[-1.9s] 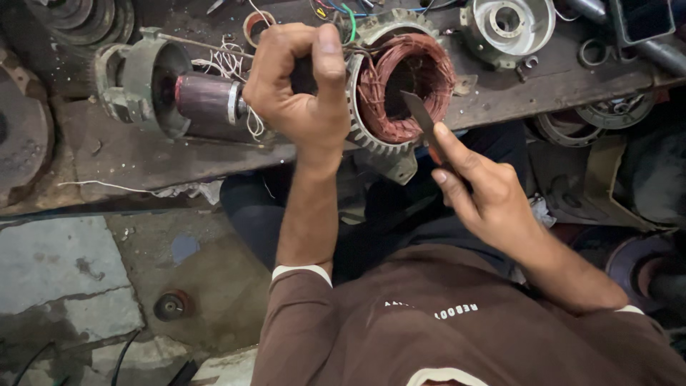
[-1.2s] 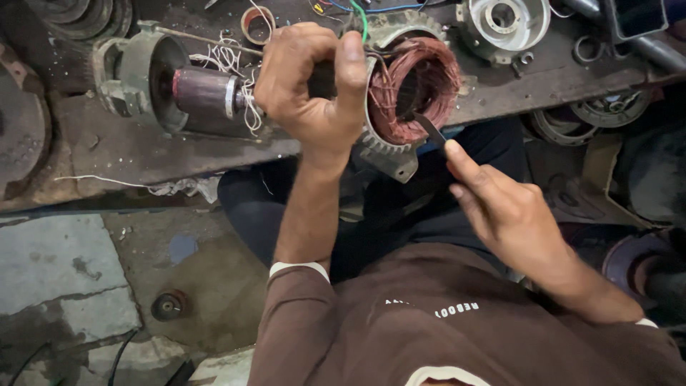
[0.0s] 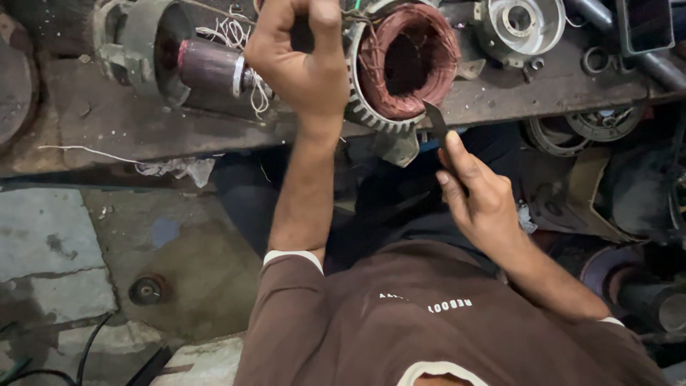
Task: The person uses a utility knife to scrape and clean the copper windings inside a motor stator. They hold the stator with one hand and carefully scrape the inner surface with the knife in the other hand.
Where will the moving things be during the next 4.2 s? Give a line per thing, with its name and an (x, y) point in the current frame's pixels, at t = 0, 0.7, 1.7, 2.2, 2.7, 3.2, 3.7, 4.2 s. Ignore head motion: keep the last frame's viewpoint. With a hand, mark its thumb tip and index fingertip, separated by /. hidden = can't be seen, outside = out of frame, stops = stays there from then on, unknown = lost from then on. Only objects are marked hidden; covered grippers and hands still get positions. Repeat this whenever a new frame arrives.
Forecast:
orange and black utility knife: (449, 159) (453, 141) (457, 125) (506, 120) (501, 125) (461, 107) (460, 115) (472, 108)
motor stator with copper windings: (405, 69) (404, 63) (395, 49) (398, 46) (402, 43) (406, 40) (402, 39) (400, 31)
left hand: outside/(326, 11) outside outside unknown
right hand: (440, 175)/(451, 132) (457, 160)/(454, 102) (458, 139)/(440, 81) (498, 142)/(523, 82) (493, 146)/(518, 80) (456, 130)/(459, 63) (455, 137)/(457, 73) (474, 124)/(457, 58)

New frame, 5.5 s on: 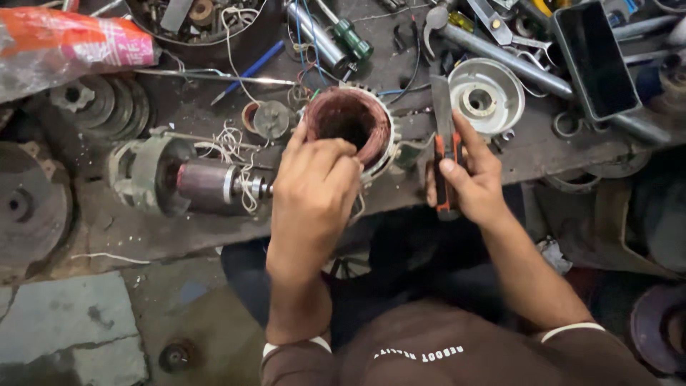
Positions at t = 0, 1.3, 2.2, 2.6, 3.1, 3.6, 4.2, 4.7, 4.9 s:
orange and black utility knife: (446, 148) (449, 146) (447, 141) (451, 138) (446, 185) (415, 201) (437, 176) (436, 161) (436, 173)
left hand: (360, 166)/(354, 167) (360, 169)/(342, 164) (381, 157)/(349, 153) (375, 166)/(354, 155) (328, 143)/(320, 132) (344, 145)/(323, 115) (343, 144)/(324, 112) stops
right hand: (445, 165)/(457, 112) (451, 160)/(457, 105) (443, 157)/(460, 100) (449, 155)/(464, 100) (440, 196)/(451, 153) (414, 216)/(409, 174) (440, 195)/(416, 156) (451, 179)/(415, 150) (441, 189)/(419, 157)

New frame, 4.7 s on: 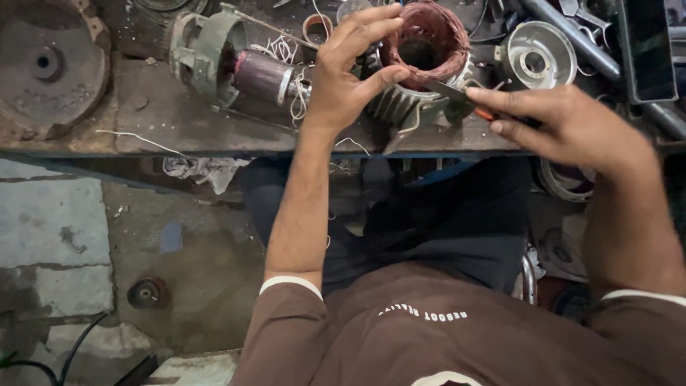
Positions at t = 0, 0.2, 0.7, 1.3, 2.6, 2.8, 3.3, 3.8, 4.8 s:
orange and black utility knife: (489, 109) (486, 122) (465, 139) (469, 137) (474, 136) (478, 137) (521, 98) (508, 105) (498, 102)
motor stator with copper windings: (422, 58) (423, 59) (422, 61) (421, 64) (424, 64) (421, 65) (423, 61) (437, 69) (438, 66)
left hand: (411, 77)/(402, 23) (412, 74)/(402, 27) (411, 77)/(401, 27) (410, 79)/(397, 29) (407, 66)/(398, 27) (406, 70)/(396, 28) (421, 76)/(410, 28) (474, 112)/(431, 50) (441, 111)/(424, 66)
right hand: (498, 132)/(472, 95) (486, 141)/(474, 102) (462, 155)/(466, 113) (467, 153)/(465, 108) (470, 156)/(471, 108) (472, 161)/(477, 109) (506, 124)/(530, 77) (503, 119)/(502, 92) (495, 117)/(495, 89)

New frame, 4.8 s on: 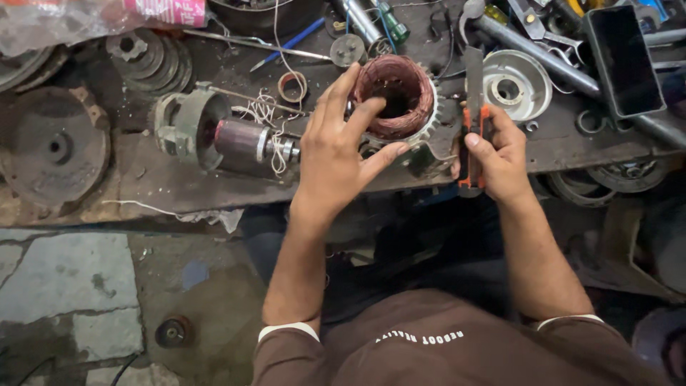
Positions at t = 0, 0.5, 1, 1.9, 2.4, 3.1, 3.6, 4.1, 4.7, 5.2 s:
orange and black utility knife: (473, 122) (474, 113) (472, 116) (473, 114) (475, 113) (500, 114) (501, 111) (506, 119) (457, 128) (451, 130)
motor stator with copper windings: (393, 105) (388, 102) (386, 103) (390, 101) (390, 102) (389, 110) (392, 108) (405, 98) (399, 95) (399, 95)
left hand: (404, 145)/(381, 106) (356, 121)/(351, 113) (358, 119)/(357, 106) (368, 106)/(360, 105) (361, 180)/(350, 86) (373, 184)/(355, 181) (443, 181)/(423, 188) (406, 128)/(384, 126) (395, 120)/(367, 77) (393, 119)/(367, 79)
right hand: (470, 137)/(469, 109) (469, 130)/(471, 106) (467, 131)/(468, 104) (468, 129)/(468, 104) (467, 130)/(469, 102) (490, 127)/(493, 96) (492, 127)/(498, 96) (489, 141)/(511, 91) (463, 160)/(447, 102) (464, 158)/(442, 106)

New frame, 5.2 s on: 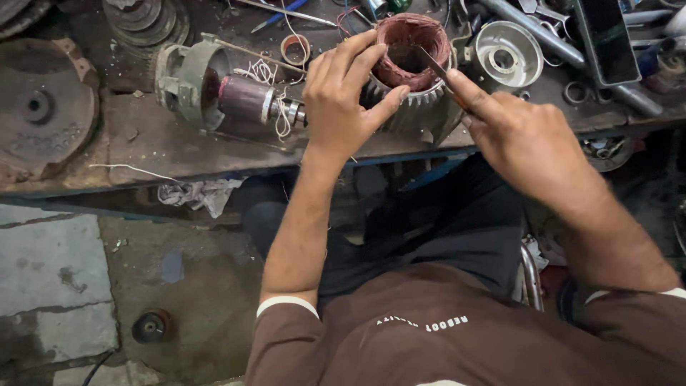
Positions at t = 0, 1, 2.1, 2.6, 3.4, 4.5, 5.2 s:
orange and black utility knife: (460, 95) (463, 101) (464, 116) (453, 106) (454, 96) (460, 107) (457, 92)
left hand: (404, 88)/(382, 47) (407, 90)/(384, 45) (430, 111)/(401, 61) (434, 103)/(400, 67) (433, 103)/(399, 68) (434, 104)/(399, 69) (430, 100)/(398, 66)
right hand: (470, 124)/(454, 71) (469, 130)/(455, 72) (454, 148)/(480, 87) (446, 135)/(468, 78) (448, 128)/(466, 75) (457, 136)/(468, 84) (459, 121)/(464, 70)

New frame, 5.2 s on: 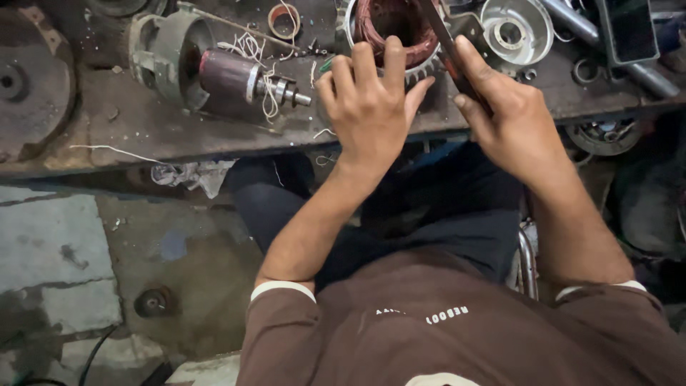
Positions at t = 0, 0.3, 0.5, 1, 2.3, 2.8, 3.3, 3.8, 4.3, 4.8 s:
orange and black utility knife: (454, 66) (466, 87) (465, 86) (459, 78) (457, 70) (458, 69) (458, 71) (459, 72) (496, 52) (492, 44)
left hand: (426, 75)/(389, 35) (426, 75)/(389, 35) (426, 76)/(390, 35) (424, 77)/(388, 36) (426, 80)/(394, 34) (421, 77)/(386, 35) (420, 79)/(387, 36) (419, 77)/(386, 33) (425, 78)/(388, 34) (437, 39)/(428, 36)
right hand: (456, 100)/(463, 41) (464, 117)/(470, 55) (465, 115)/(471, 55) (459, 107)/(464, 44) (461, 100)/(465, 30) (460, 104)/(460, 34) (461, 108)/(459, 36) (460, 106)/(460, 35) (481, 79)/(513, 16) (494, 79)/(507, 15)

